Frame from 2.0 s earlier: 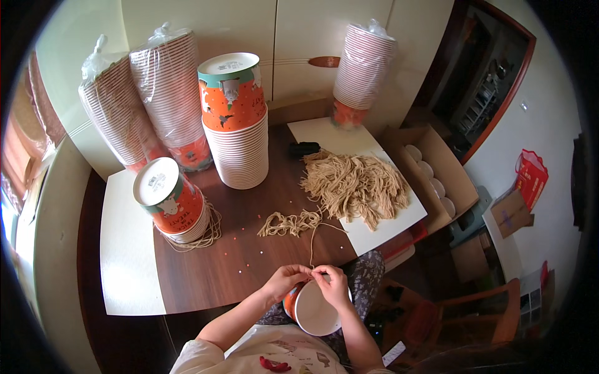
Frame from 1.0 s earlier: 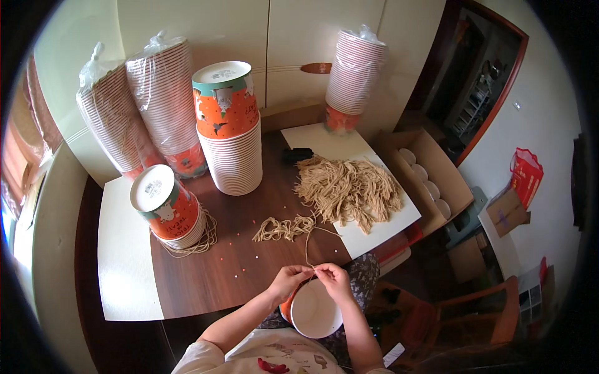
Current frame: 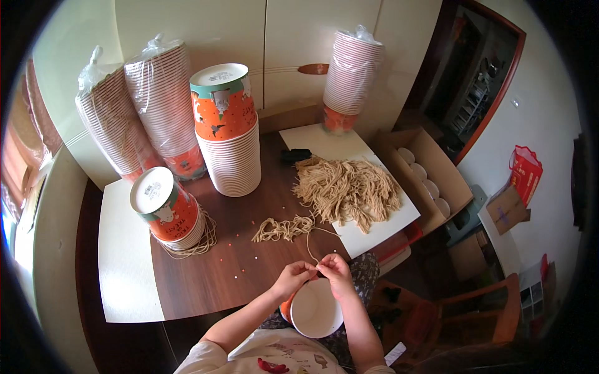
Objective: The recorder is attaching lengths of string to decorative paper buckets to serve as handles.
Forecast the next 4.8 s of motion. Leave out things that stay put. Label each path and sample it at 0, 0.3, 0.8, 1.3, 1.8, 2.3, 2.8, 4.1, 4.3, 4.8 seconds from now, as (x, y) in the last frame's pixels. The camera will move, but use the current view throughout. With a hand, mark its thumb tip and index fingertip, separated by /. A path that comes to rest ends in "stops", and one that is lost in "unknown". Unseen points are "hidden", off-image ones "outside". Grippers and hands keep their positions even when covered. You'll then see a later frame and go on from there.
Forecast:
length of tan string: (307, 241) (307, 240) (307, 239) (306, 239) (307, 239) (310, 241) (319, 246) (322, 247) (326, 244) (322, 251)
left hand: (314, 270)/(316, 271) (315, 267)/(317, 268) (314, 267)/(318, 268) (313, 263)/(317, 263) (313, 264)/(310, 257) (315, 268)/(304, 264) (315, 270)/(307, 267) (312, 269)/(314, 271) (312, 265)/(313, 265) (315, 269)/(313, 266)

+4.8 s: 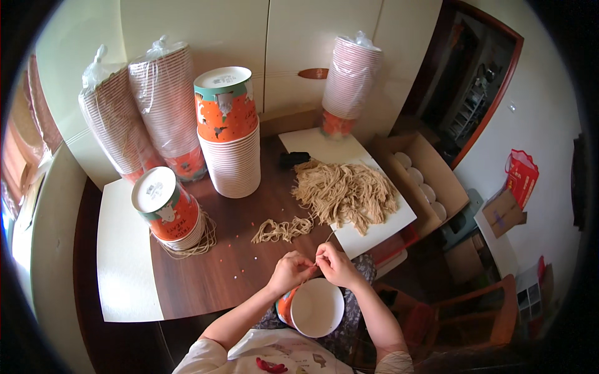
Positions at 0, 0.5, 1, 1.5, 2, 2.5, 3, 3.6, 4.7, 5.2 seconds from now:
length of tan string: (321, 252) (323, 265) (323, 277) (379, 285) (376, 263) (372, 271) (339, 286) (338, 299) (321, 321) (322, 320)
left hand: (313, 270)/(311, 266) (307, 285)/(301, 285) (301, 285)/(297, 285) (328, 291)/(330, 288) (343, 295)/(349, 288) (344, 308)/(344, 305) (313, 324)/(315, 320) (295, 317)/(285, 297) (279, 310)/(277, 302) (273, 308)/(275, 304)
right hand: (317, 259)/(319, 254) (331, 252)/(335, 248) (334, 269)/(337, 268) (425, 285)/(422, 284) (394, 294)/(393, 274) (379, 298)/(378, 282) (323, 322)/(323, 309) (319, 320)/(320, 319) (284, 322)/(284, 321) (283, 322)/(283, 320)

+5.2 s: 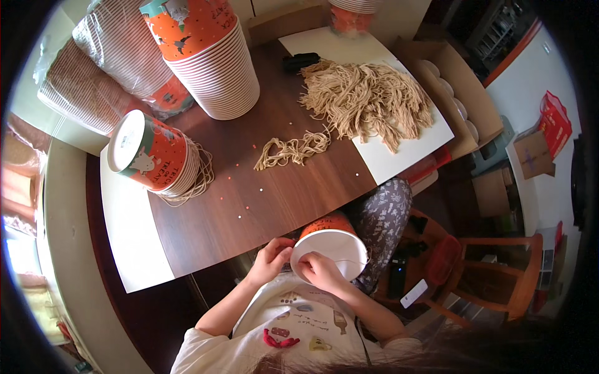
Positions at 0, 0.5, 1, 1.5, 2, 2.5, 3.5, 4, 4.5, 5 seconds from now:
length of tan string: (344, 261) (333, 270) (336, 271) (304, 269) (332, 263) (337, 234) (327, 245) (310, 261) (322, 246) (315, 250)
left hand: (288, 249)/(291, 243) (287, 277)/(294, 267) (290, 275)/(294, 267) (294, 272)/(296, 268) (296, 253)/(299, 253) (323, 233)/(328, 228) (312, 240)/(317, 242) (310, 247)/(310, 246) (312, 253)/(309, 249) (311, 254)/(308, 243)
right hand: (301, 264)/(301, 262) (298, 270)/(301, 267) (298, 270)/(302, 268) (304, 268)/(305, 265) (345, 263)/(347, 251) (345, 233)/(340, 222) (329, 246)/(331, 247) (297, 279)/(300, 275) (307, 258)/(315, 249) (309, 255)/(317, 248)

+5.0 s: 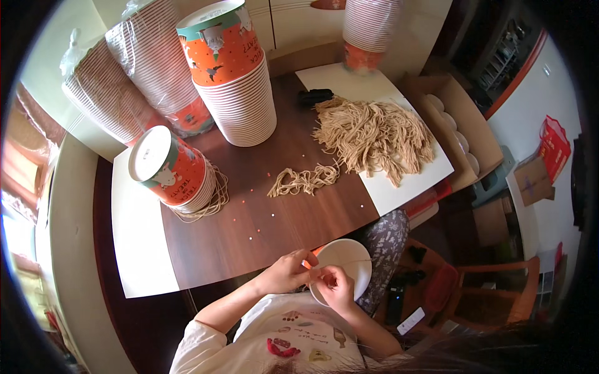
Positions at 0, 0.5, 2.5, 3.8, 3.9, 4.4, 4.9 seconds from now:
left hand: (316, 275)/(314, 265) (303, 285)/(302, 278) (308, 281)/(307, 276) (309, 280)/(311, 282) (308, 280)/(311, 282) (307, 285)/(311, 278) (311, 286)/(311, 282)

